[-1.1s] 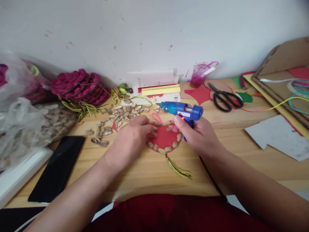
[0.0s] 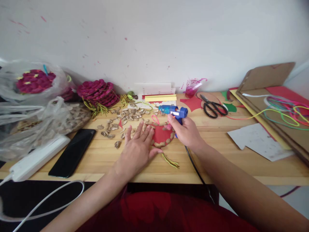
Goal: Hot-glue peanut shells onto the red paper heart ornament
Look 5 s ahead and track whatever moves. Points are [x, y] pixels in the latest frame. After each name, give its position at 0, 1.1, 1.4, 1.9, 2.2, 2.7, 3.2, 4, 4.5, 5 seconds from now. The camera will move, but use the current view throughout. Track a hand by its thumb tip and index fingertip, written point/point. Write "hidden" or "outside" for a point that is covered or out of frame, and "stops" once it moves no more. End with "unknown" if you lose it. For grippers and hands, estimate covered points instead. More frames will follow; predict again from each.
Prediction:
blue hot glue gun: [175, 111] [176, 112] [178, 110] [186, 106] [185, 106] [183, 106] [182, 107] [181, 107] [182, 107] [184, 105]
left hand: [161, 147]/[155, 130] [165, 149]/[155, 127] [165, 147]/[155, 128] [165, 147]/[156, 128] [147, 132]/[145, 118] [112, 113]/[117, 113] [109, 112]/[116, 109] [122, 114]/[131, 115] [128, 113]/[128, 111] [127, 115]/[127, 114]
right hand: [167, 114]/[168, 122] [168, 114]/[169, 123] [170, 112]/[170, 122] [177, 106]/[177, 114] [176, 106]/[176, 114] [175, 106]/[175, 116] [174, 106]/[175, 116] [174, 106]/[175, 116] [175, 105]/[175, 115] [177, 104]/[176, 115]

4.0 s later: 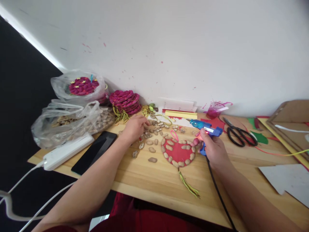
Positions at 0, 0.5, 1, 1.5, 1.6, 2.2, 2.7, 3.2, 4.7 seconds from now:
blue hot glue gun: [207, 129] [208, 129] [210, 128] [213, 128] [212, 128] [211, 128] stops
peanut shell: hidden hidden [149, 125] [163, 130] [178, 145] [188, 153] stops
left hand: [143, 124]/[150, 126] [148, 124]/[148, 122] [147, 126]/[147, 125] [160, 131]/[159, 131] [171, 143]/[170, 142] [185, 153]/[181, 153] [180, 147]/[182, 149] [179, 139]/[177, 142] [184, 151]/[186, 152]
right hand: [200, 127]/[197, 137] [201, 127]/[198, 136] [204, 126]/[199, 136] [207, 125]/[201, 135] [206, 125]/[201, 135] [205, 126]/[199, 135] stops

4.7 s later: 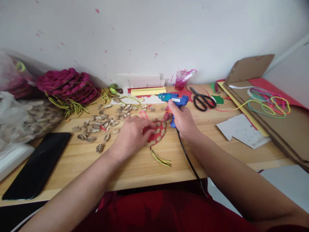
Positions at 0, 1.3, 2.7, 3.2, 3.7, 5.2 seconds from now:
blue hot glue gun: [175, 100] [174, 100] [177, 98] [178, 98] [177, 98] [179, 95]
peanut shell: [157, 131] [158, 133] [157, 131] [157, 131] [158, 130] [143, 111]
left hand: [153, 129]/[156, 129] [155, 127]/[153, 131] [148, 119]/[147, 124] [147, 124]/[154, 122] [156, 130]/[158, 130] [148, 114]/[146, 116]
right hand: [168, 98]/[166, 109] [168, 99]/[166, 109] [170, 96]/[168, 108] [170, 95]/[168, 108] [170, 96]/[168, 109] [181, 92]/[167, 107]

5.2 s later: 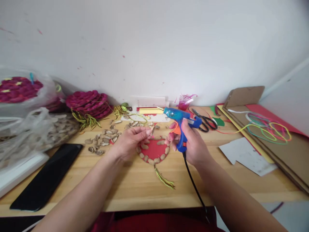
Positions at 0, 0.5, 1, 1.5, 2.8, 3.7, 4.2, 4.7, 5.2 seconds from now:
blue hot glue gun: [182, 119] [180, 127] [178, 131] [177, 130] [177, 130] [178, 130] [178, 130] [178, 131] [174, 135]
peanut shell: [151, 130] [145, 124] [144, 125] [145, 126] [145, 126] [144, 126] [144, 126] [141, 123] [140, 122]
left hand: [155, 133]/[152, 134] [145, 126]/[141, 133] [145, 126]/[143, 133] [146, 126]/[144, 133] [145, 128]/[142, 134] [144, 127]/[142, 133] [144, 128]/[142, 133] [143, 125]/[139, 131] [141, 123]/[138, 129]
right hand: [184, 118]/[171, 128] [178, 131]/[169, 139] [173, 135]/[167, 144] [171, 135]/[166, 143] [172, 134]/[167, 145] [172, 134]/[167, 145] [172, 133]/[168, 145] [172, 136]/[168, 146] [167, 140]/[165, 151]

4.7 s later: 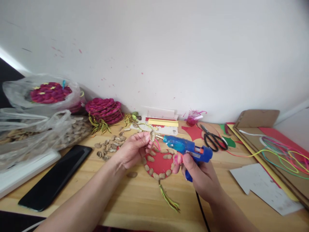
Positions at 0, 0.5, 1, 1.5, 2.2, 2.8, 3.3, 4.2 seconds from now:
blue hot glue gun: [188, 149] [184, 152] [183, 153] [183, 152] [184, 152] [191, 143] [188, 137] [183, 139]
peanut shell: [153, 136] [152, 135] [152, 135] [151, 134] [151, 134] [153, 136] [169, 159] [167, 161]
left hand: [154, 137]/[149, 143] [152, 136]/[148, 141] [152, 136]/[149, 141] [152, 135]/[147, 141] [151, 136]/[147, 140] [154, 138]/[150, 141] [165, 157]/[167, 160] [166, 158]/[163, 161]
right hand: [183, 153]/[176, 163] [178, 157]/[174, 168] [176, 157]/[174, 168] [176, 157]/[175, 169] [176, 156]/[174, 166] [182, 146]/[180, 154] [181, 138]/[179, 147] [177, 140]/[177, 149]

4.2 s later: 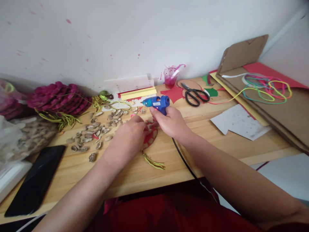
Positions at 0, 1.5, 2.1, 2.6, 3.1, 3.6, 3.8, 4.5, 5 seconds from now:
peanut shell: [147, 131] [149, 132] [148, 132] [148, 132] [148, 133] [142, 126] [139, 126] [137, 126] [139, 121]
left hand: [146, 129]/[145, 133] [149, 130]/[145, 134] [137, 126]/[143, 127] [141, 129]/[147, 130] [148, 131]/[146, 133] [139, 129]/[140, 127] [140, 128]/[137, 126] [139, 127]/[137, 127] [138, 120]/[137, 127]
right hand: [149, 107]/[154, 116] [149, 108]/[154, 118] [150, 108]/[152, 115] [150, 108]/[152, 116] [150, 108]/[152, 115] [149, 107]/[152, 116] [149, 107]/[153, 116] [144, 119]/[147, 118] [141, 121]/[144, 121]

